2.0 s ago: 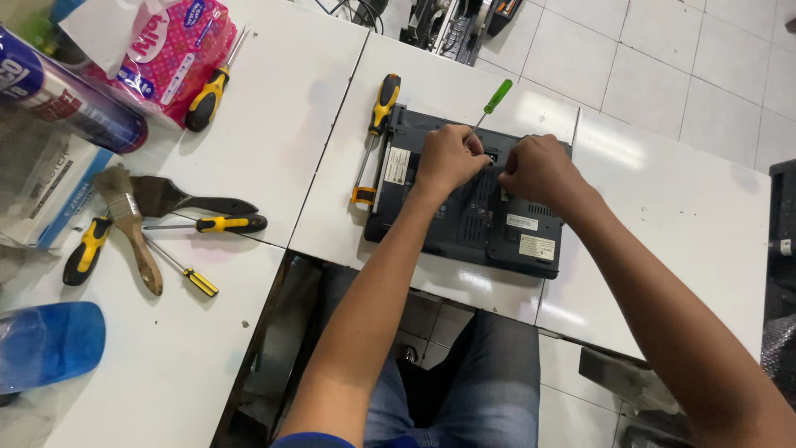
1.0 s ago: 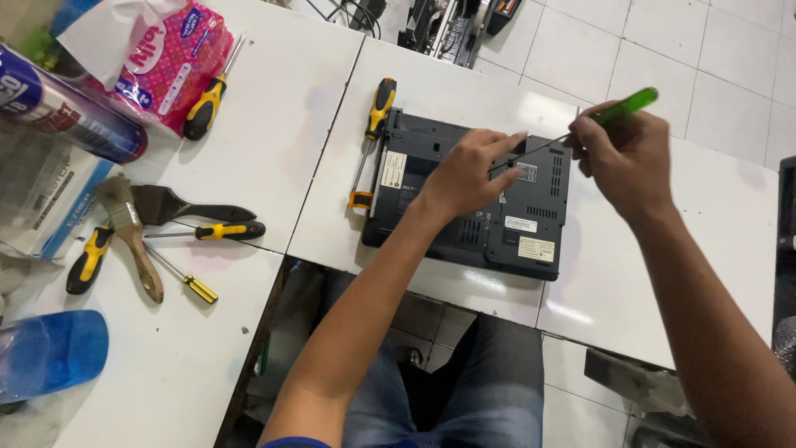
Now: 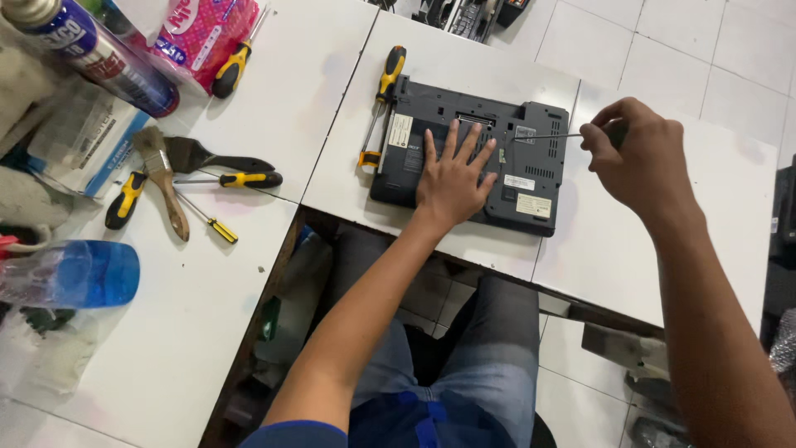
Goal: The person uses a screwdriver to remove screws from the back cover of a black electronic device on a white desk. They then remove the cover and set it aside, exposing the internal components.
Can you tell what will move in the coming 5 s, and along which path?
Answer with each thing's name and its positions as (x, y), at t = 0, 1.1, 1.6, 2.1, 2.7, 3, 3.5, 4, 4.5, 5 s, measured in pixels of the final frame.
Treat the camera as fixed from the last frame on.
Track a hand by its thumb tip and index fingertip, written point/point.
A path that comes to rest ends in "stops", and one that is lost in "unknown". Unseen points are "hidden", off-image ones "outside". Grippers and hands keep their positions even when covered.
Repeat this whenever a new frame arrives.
green-handled screwdriver: (575, 134) (570, 167) (569, 164) (569, 166) (551, 138) (543, 134) (544, 136) (559, 135) (551, 139) (542, 129)
left hand: (496, 176)/(495, 140) (496, 192)/(492, 149) (497, 192)/(497, 154) (498, 191)/(499, 159) (498, 189)/(500, 158) (513, 161)/(540, 136) (516, 159)/(525, 133) (535, 158)/(549, 134) (530, 149)/(538, 146) (536, 149)/(531, 136)
right hand: (587, 130)/(592, 132) (578, 153)/(592, 162) (578, 151)/(589, 161) (588, 149)/(598, 163) (565, 118)/(571, 116) (566, 125)/(557, 112) (560, 104)/(569, 108) (574, 119)/(582, 118) (556, 133)/(566, 113) (548, 111)/(552, 103)

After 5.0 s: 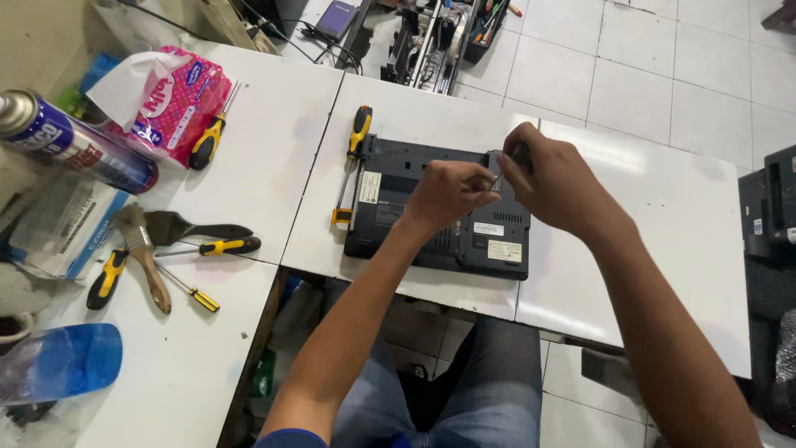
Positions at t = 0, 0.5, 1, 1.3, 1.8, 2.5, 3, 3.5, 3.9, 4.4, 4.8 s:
green-handled screwdriver: (501, 175) (512, 175) (515, 172) (511, 173) (505, 178) (507, 179) (512, 179) (512, 175) (513, 175) (501, 194) (500, 192)
left hand: (500, 193)/(494, 180) (502, 192)/(510, 186) (505, 193)/(506, 183) (510, 194)/(504, 187) (506, 193)/(503, 181) (510, 192)/(504, 186) (512, 191)/(505, 193) (514, 190)/(508, 190) (511, 193)/(509, 186) (495, 209)/(494, 201) (496, 208)/(493, 199)
right hand: (502, 162)/(505, 153) (514, 167)/(513, 147) (504, 164)/(521, 156) (502, 172)/(510, 149) (509, 168)/(507, 152) (500, 163)/(506, 158) (506, 174)/(509, 148) (500, 166)/(515, 145) (497, 164)/(511, 160) (489, 180)/(506, 183) (488, 177)/(508, 178)

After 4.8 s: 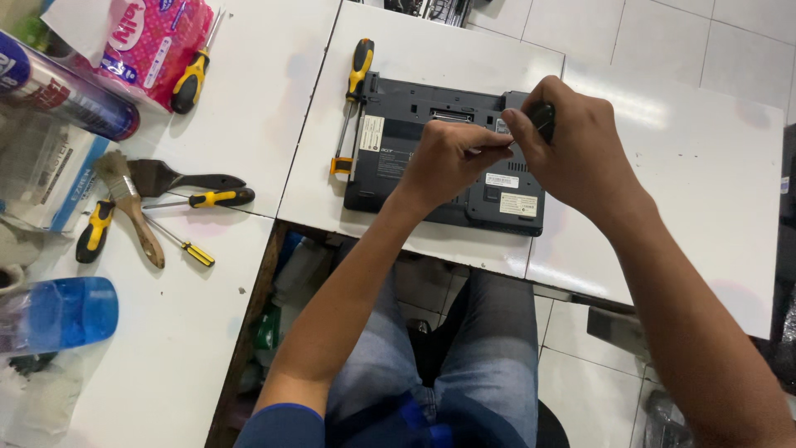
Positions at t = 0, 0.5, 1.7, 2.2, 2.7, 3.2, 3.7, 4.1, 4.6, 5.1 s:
left hand: (513, 155)/(511, 144) (507, 156)/(513, 139) (505, 146)/(514, 139) (513, 150)/(519, 133) (512, 147)/(519, 140) (523, 152)/(520, 139) (512, 152)/(522, 142) (509, 146)/(517, 141) (527, 156)/(504, 147) (526, 147)/(529, 131)
right hand: (507, 117)/(531, 118) (512, 98)/(541, 120) (529, 126)/(515, 102) (517, 105)/(514, 98) (516, 127)/(516, 94) (520, 123)/(530, 116) (506, 134)/(521, 112) (514, 128)/(522, 112) (510, 134)/(527, 118) (521, 128)/(536, 112)

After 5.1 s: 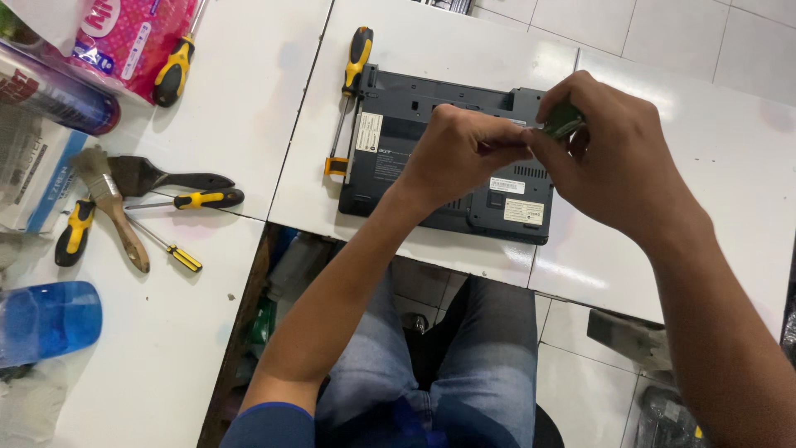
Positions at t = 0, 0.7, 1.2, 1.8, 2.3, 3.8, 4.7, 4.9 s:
green-handled screwdriver: (539, 133) (529, 164) (526, 163) (529, 161) (528, 162) (533, 172) (527, 158) (534, 167)
left hand: (536, 157)/(540, 140) (523, 186)/(523, 174) (522, 184)/(520, 181) (523, 183)/(526, 177) (522, 186)/(523, 177) (517, 194)/(519, 181) (516, 186)/(525, 177) (525, 188)/(515, 181)
right hand: (532, 137)/(550, 121) (524, 170)/(539, 148) (520, 168)/(537, 149) (524, 166)/(540, 146) (522, 165)/(540, 145) (517, 167)/(531, 143) (524, 159)/(521, 138) (517, 156)/(526, 135)

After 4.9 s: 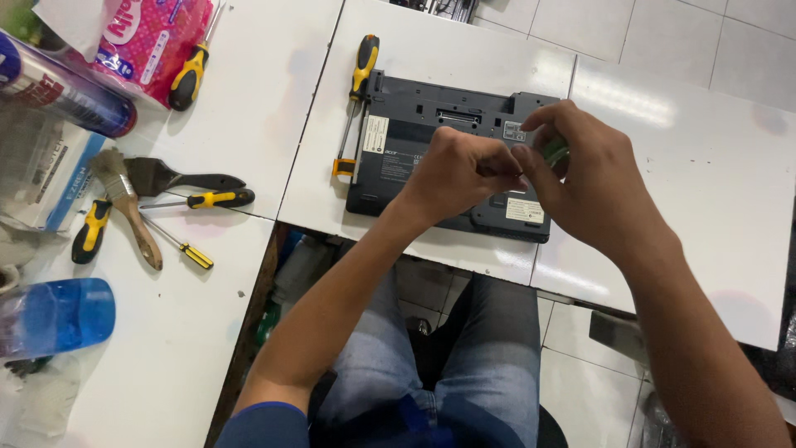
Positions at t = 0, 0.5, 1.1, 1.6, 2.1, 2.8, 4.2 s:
green-handled screwdriver: (535, 164) (535, 164) (493, 133) (472, 126) (479, 125) (473, 120) (490, 116)
left hand: (527, 185)/(517, 178) (537, 197)/(507, 183) (473, 158)/(478, 144) (459, 155)/(474, 144) (470, 153)/(470, 141) (469, 151)/(473, 134) (489, 148)/(484, 130)
right hand: (518, 153)/(527, 133) (515, 157)/(528, 149) (482, 104)/(498, 114) (468, 93)/(480, 109) (473, 99)/(486, 96) (462, 112)/(474, 77) (479, 109)/(497, 94)

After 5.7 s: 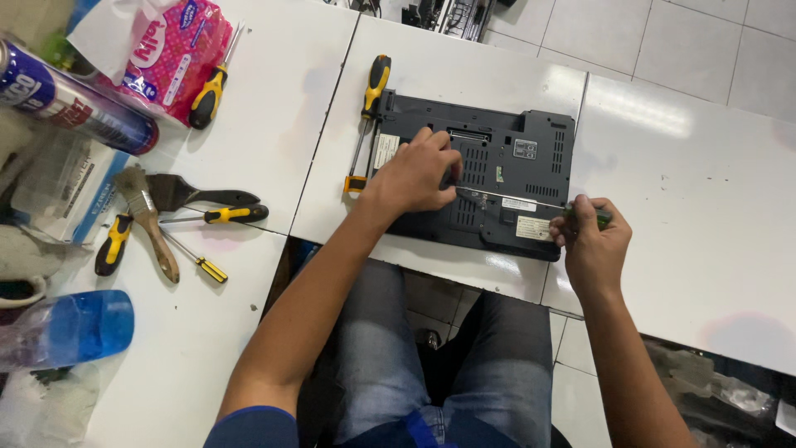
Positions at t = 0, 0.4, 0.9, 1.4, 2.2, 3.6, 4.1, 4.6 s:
green-handled screwdriver: (541, 204) (561, 208) (532, 224) (527, 221) (515, 244) (476, 143) (494, 147) (431, 78)
left hand: (451, 189)/(454, 179) (454, 187)/(457, 184) (438, 178)/(449, 173) (444, 177)/(444, 179) (442, 190)/(445, 178) (461, 181)/(472, 169) (474, 180)/(481, 161) (435, 137)/(442, 122)
right hand: (580, 196)/(569, 207) (605, 203)/(595, 214) (559, 226)/(556, 230) (543, 213)/(555, 231) (541, 252)/(540, 262) (477, 119)/(495, 139) (479, 129)/(493, 104) (466, 201)/(464, 179)

